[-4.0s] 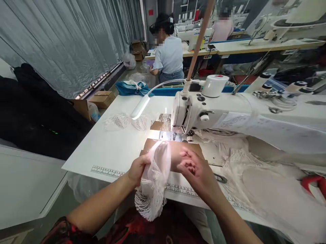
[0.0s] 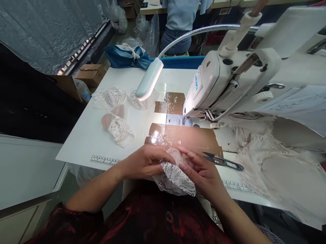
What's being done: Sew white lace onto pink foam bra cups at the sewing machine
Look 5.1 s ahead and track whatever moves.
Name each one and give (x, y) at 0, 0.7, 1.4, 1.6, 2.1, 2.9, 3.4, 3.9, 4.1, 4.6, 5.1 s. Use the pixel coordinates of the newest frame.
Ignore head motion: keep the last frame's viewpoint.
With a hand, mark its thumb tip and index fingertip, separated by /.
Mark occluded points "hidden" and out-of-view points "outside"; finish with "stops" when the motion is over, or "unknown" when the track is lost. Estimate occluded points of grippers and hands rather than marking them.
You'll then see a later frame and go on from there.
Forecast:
pink foam bra cup with white lace: (175, 174) (177, 164) (160, 173) (162, 173) (162, 176) (169, 169) (164, 124) (173, 128) (172, 130) (173, 118) (171, 115)
left hand: (167, 167)/(175, 169) (141, 142)/(166, 146) (159, 183)/(163, 143) (164, 179)/(172, 161) (171, 163)/(168, 164) (178, 152)/(168, 155) (174, 129)/(173, 133) (185, 139)/(181, 145) (180, 134)/(181, 132) (181, 128)/(185, 124) (178, 125)/(182, 119)
right hand: (180, 163)/(175, 148) (192, 157)/(192, 162) (171, 167)/(173, 167) (174, 162)/(175, 167) (173, 161)/(175, 166) (179, 153)/(181, 158) (199, 137)/(191, 136) (190, 141)/(183, 140) (193, 140)/(182, 136) (193, 135)/(183, 128) (193, 137)/(182, 127)

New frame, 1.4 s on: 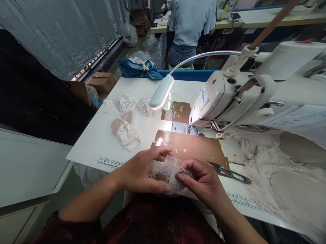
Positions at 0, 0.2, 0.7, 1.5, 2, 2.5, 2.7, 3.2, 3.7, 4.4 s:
pink foam bra cup with white lace: (171, 176) (171, 176) (172, 180) (179, 173) (172, 132) (181, 135) (179, 138) (181, 126) (179, 124) (148, 134)
left hand: (165, 188)/(171, 149) (170, 186)/(178, 168) (177, 170)/(174, 171) (185, 159)/(174, 161) (179, 137)/(179, 141) (191, 147)/(187, 153) (186, 142)/(187, 140) (186, 136)/(191, 133) (183, 133)/(187, 127) (147, 111)/(148, 105)
right hand: (177, 174)/(179, 174) (180, 169)/(181, 174) (179, 168)/(181, 173) (185, 160)/(187, 165) (204, 146)/(197, 144) (196, 150)/(188, 148) (198, 149)/(187, 144) (198, 144)/(188, 136) stops

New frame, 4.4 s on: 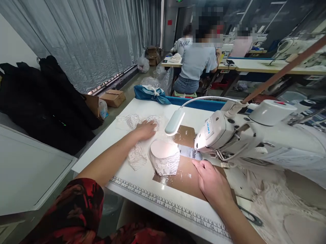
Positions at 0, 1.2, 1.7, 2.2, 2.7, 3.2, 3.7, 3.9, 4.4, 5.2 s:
pink foam bra cup with white lace: (138, 156) (161, 201) hidden (165, 208) (203, 237) (192, 208) (189, 201) (190, 201) (195, 203) (194, 210)
pink foam bra cup with white lace: (165, 157) (165, 157) (141, 150) (126, 146) stops
left hand: (156, 131)/(157, 125) (160, 170)/(164, 169) unknown
right hand: (204, 170)/(193, 161) (174, 190)/(163, 176) unknown

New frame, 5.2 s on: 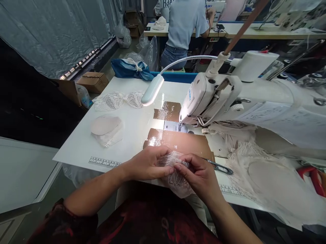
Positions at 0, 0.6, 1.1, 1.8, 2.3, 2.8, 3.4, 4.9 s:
pink foam bra cup with white lace: (177, 174) (178, 172) (174, 174) (176, 172) (152, 136) (164, 132) (164, 131) (164, 150)
left hand: (173, 173)/(172, 162) (179, 164)/(171, 168) (180, 169)/(180, 167) (184, 166)/(182, 167) (148, 123)/(143, 129) (182, 147)/(176, 148) (179, 136)/(179, 134) (167, 139)/(171, 134)
right hand: (175, 164)/(177, 166) (181, 159)/(183, 165) (183, 159)/(183, 164) (186, 157)/(188, 164) (196, 151)/(192, 147) (187, 143)/(179, 143) (187, 140)/(179, 134) (184, 148)/(178, 148)

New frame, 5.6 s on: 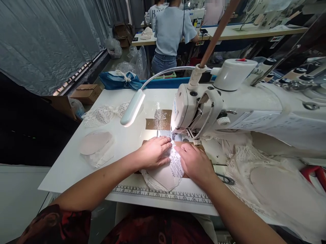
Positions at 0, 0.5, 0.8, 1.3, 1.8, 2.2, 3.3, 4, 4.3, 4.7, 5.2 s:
pink foam bra cup with white lace: (163, 167) (157, 157) (157, 154) (155, 153) (154, 153) (154, 152) (156, 149) (154, 137) (155, 134) (155, 134) (158, 149)
left hand: (170, 160)/(173, 145) (162, 152)/(172, 140) (164, 153)/(171, 145) (164, 151)/(163, 154) (168, 162)/(171, 162) (168, 163)/(174, 160) (163, 153)/(173, 145) (166, 145)/(174, 144) (165, 140)/(173, 138) (162, 139)/(171, 137) (166, 147)/(165, 147)
right hand: (183, 155)/(175, 149) (181, 151)/(174, 145) (185, 152)/(176, 147) (183, 158)/(173, 156) (189, 170)/(174, 163) (187, 167)/(174, 164) (187, 161)/(177, 161) (183, 151)/(174, 146) (184, 150)/(173, 143) stops

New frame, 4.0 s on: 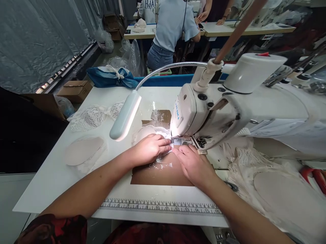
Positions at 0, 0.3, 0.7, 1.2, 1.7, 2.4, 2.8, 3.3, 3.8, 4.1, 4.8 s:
pink foam bra cup with white lace: (152, 141) (152, 138) (152, 138) (156, 155) (157, 153) (157, 145) (156, 141) stops
left hand: (165, 150)/(173, 148) (163, 144)/(171, 142) (161, 143)/(170, 140) (165, 153)/(164, 152) (167, 155)/(172, 148) (168, 154)/(173, 148) (168, 149)/(171, 144) (167, 160)/(171, 153) (165, 156)/(169, 152) (166, 158)/(172, 153) (168, 156)/(172, 150)

